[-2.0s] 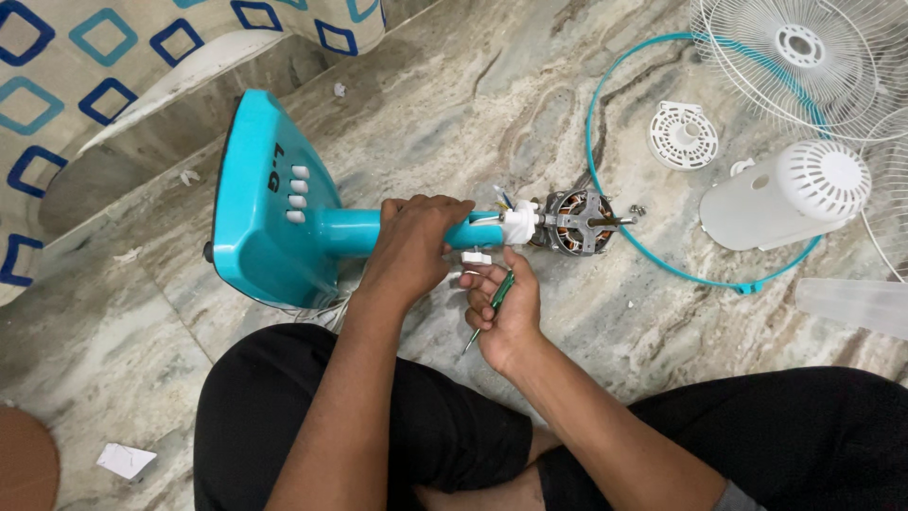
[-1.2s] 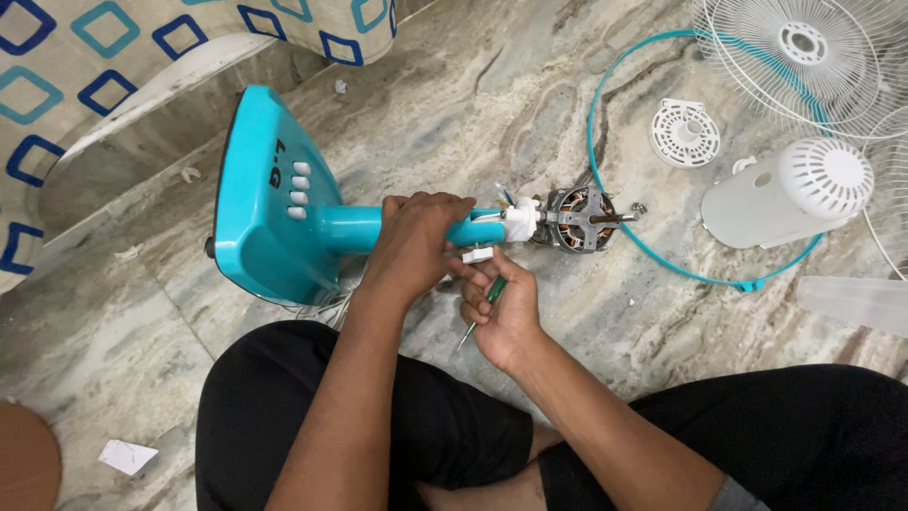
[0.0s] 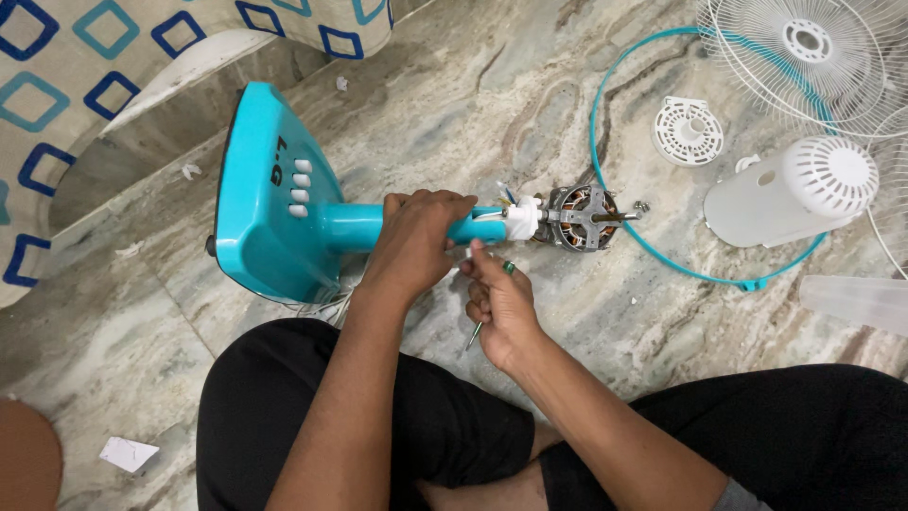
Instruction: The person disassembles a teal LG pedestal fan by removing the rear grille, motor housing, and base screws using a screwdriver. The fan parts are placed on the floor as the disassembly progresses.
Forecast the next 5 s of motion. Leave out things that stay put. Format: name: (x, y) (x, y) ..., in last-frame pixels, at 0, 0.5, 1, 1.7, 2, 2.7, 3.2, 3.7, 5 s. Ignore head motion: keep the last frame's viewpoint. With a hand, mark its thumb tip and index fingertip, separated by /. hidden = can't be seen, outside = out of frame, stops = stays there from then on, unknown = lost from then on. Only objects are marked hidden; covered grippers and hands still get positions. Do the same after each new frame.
right hand: (477, 246)/(478, 263) (486, 247)/(488, 256) (473, 249)/(483, 252) (476, 246)/(490, 254) (481, 248)/(482, 256) (484, 246)/(470, 252) (500, 245)/(479, 257) (478, 247)/(468, 255) (463, 254)/(480, 261)

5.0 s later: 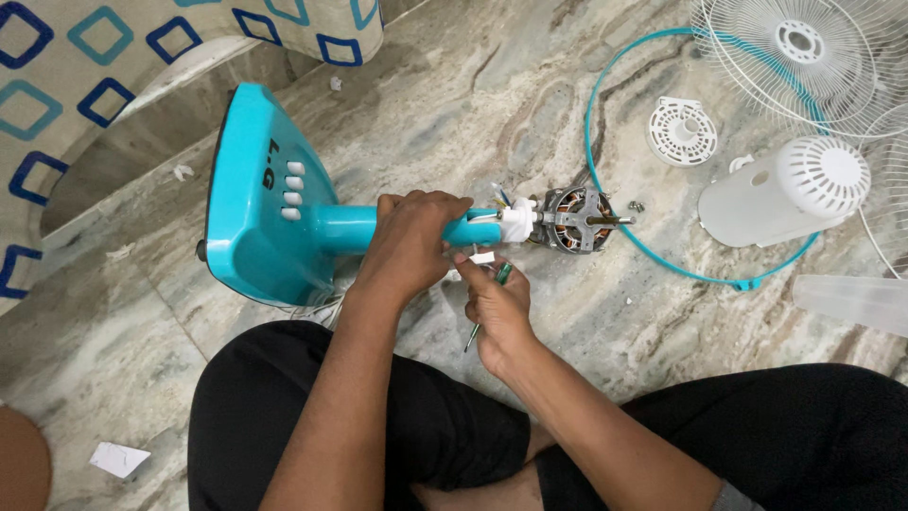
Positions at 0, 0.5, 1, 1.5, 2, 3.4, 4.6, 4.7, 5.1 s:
green screwdriver: (490, 301) (500, 298) (535, 284) (606, 285) (630, 243) (664, 169) (655, 180) (685, 174) (603, 220)
white knob with bolt: (481, 258) (477, 274) (501, 272) (595, 300) (611, 256) (624, 258) stops
left hand: (446, 255)/(471, 207) (452, 255)/(471, 210) (480, 254)/(498, 212) (487, 251)/(502, 210) (491, 249)/(506, 206) (595, 275)/(586, 144) (563, 269)/(560, 149) (563, 267)/(563, 147) (507, 270)/(519, 144)
right hand: (458, 257)/(475, 264) (456, 278)/(473, 287) (493, 287)/(498, 279) (602, 320)/(599, 294) (614, 268)/(624, 260) (644, 173)/(662, 148) (634, 181)/(659, 176) (659, 160)/(673, 164) (574, 288)/(574, 184)

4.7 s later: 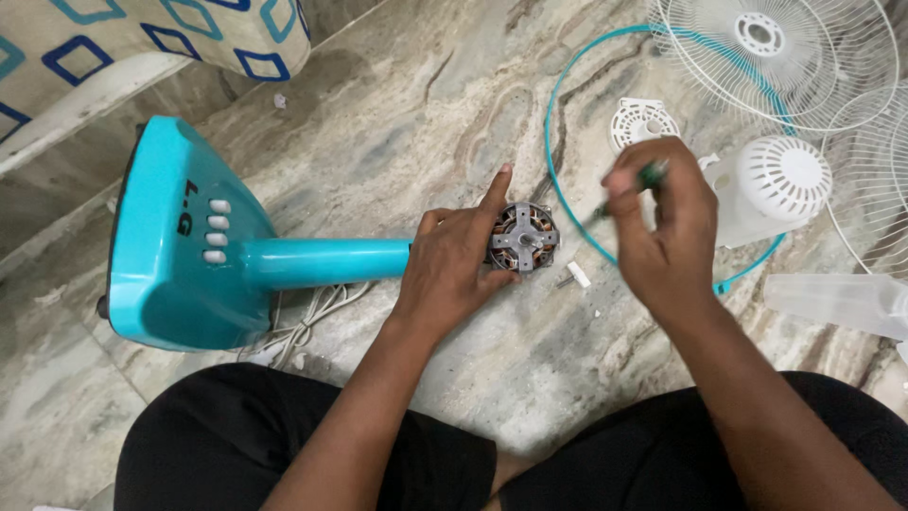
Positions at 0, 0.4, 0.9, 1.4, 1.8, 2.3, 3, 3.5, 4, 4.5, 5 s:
teal fan body with motor: (279, 264) (287, 264) (283, 266) (292, 255) (293, 246) (303, 239) (301, 262) (296, 265) (300, 258) (296, 270) (348, 247)
green screwdriver: (627, 192) (552, 239) (543, 233) (572, 209) (577, 204) (589, 204) (576, 198) (574, 206) (563, 213) (554, 239) (567, 181)
left hand: (517, 288)/(503, 166) (458, 295)/(458, 164) (402, 279)/(418, 179) (431, 273)/(432, 169) (426, 279)/(431, 175) (433, 280)/(446, 180) (437, 263)/(448, 179) (446, 243)/(431, 160) (88, 182)/(51, 142) (113, 222)/(221, 209) (219, 239)/(224, 193)
right hand: (599, 178)/(615, 181) (528, 311)/(520, 203) (522, 285)/(513, 208) (548, 272)/(538, 191) (538, 264)/(542, 189) (544, 256)/(537, 195) (537, 260)/(540, 176) (530, 258)/(541, 172) (516, 250)/(558, 187) (504, 257)/(547, 227) (527, 195)/(554, 157)

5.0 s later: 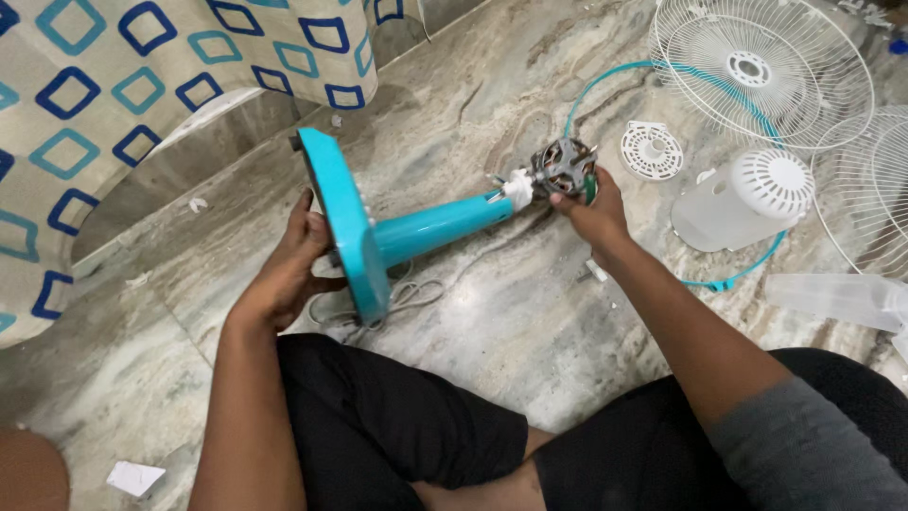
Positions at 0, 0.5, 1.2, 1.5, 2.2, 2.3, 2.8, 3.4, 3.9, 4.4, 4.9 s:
teal fan body with motor: (403, 237) (472, 210) (543, 191) (563, 195) (578, 208) (574, 208) (580, 211) (579, 211) (589, 210) stops
green screwdriver: (590, 187) (587, 120) (610, 155) (698, 165) (626, 321) (601, 328) (578, 315) (572, 312) (582, 310) (589, 309) (590, 298)
left hand: (317, 216)/(308, 188) (433, 249)/(364, 190) (535, 252)/(457, 218) (521, 246)/(479, 236) (537, 255)/(510, 234) (534, 254)/(507, 222) (529, 243)/(525, 208) (531, 242)/(528, 207) (544, 247)/(542, 209) stops
right hand: (554, 199)/(578, 167) (560, 124)/(587, 89) (593, 147)/(587, 140) (695, 140)/(681, 148) (612, 322)/(638, 319) (589, 325)/(611, 326) (563, 312)/(588, 313) (555, 311)/(579, 323) (560, 304)/(583, 309) (574, 303)/(586, 303) (579, 308)/(580, 291)

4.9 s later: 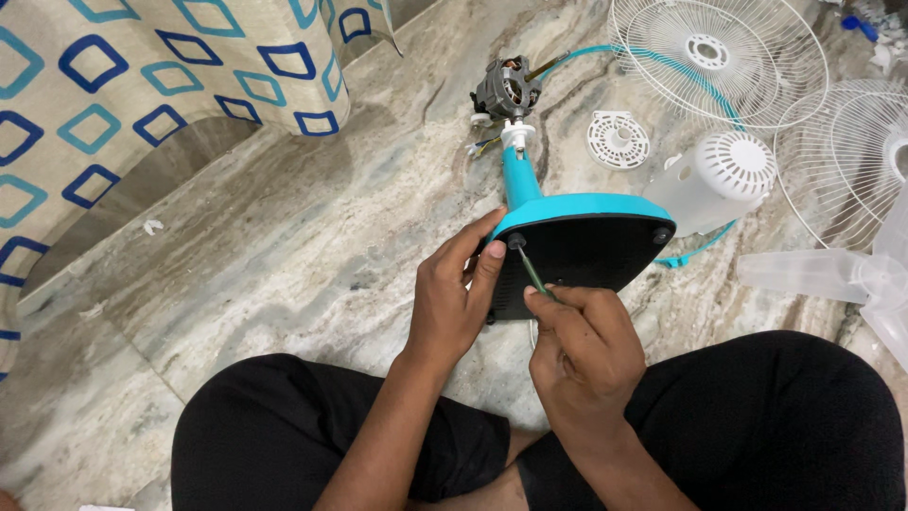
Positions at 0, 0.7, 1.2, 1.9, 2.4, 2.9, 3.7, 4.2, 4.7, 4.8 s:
teal fan body with motor: (546, 204) (544, 204) (537, 205) (511, 187) stops
green screwdriver: (546, 295) (700, 315) (638, 288) (669, 229) (593, 268) (565, 280) (557, 281) (556, 279) (550, 268) (550, 265)
left hand: (506, 242)/(502, 208) (515, 262)/(495, 214) (500, 256)/(484, 223) (504, 244)/(478, 204) (514, 243)/(487, 195) (504, 227)/(484, 212) (504, 229)/(485, 210) (505, 227)/(486, 209) (505, 235)/(486, 212) (505, 235)/(486, 212)
right hand: (537, 305)/(536, 290) (688, 302)/(728, 259) (595, 265)/(613, 280) (660, 245)/(684, 201) (602, 268)/(590, 244) (565, 284)/(555, 259) (546, 287)/(554, 255) (545, 286)/(552, 253) stops

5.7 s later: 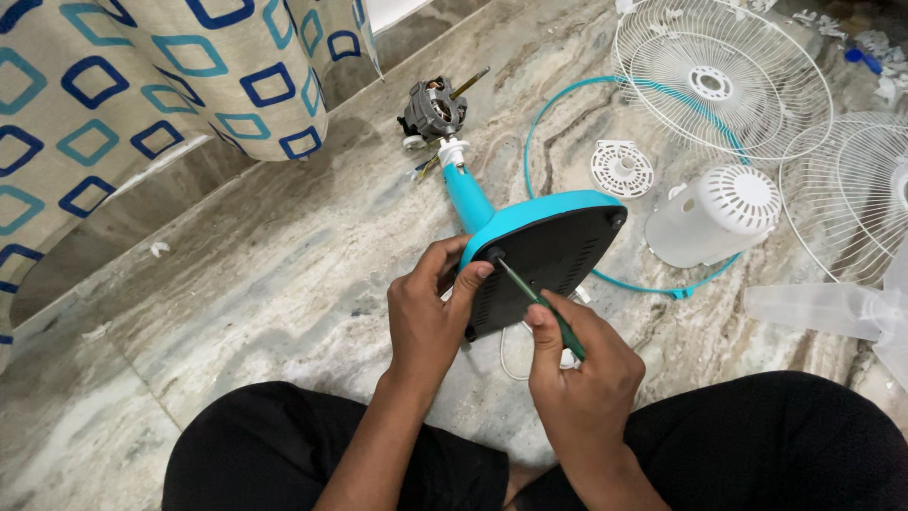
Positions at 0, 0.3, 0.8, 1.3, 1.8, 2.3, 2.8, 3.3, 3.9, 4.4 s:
green screwdriver: (545, 308) (544, 307) (533, 295) (540, 307) (538, 314) (541, 310) (539, 308) (543, 308) (521, 317) (543, 308)
right hand: (532, 307)/(548, 294) (531, 308)/(545, 288) (542, 313)/(530, 286) (538, 307)/(547, 300) (522, 313)/(538, 311) (538, 310)/(542, 299) (532, 312)/(548, 304) (542, 314)/(555, 300) (511, 327)/(529, 317) (533, 318)/(560, 300)

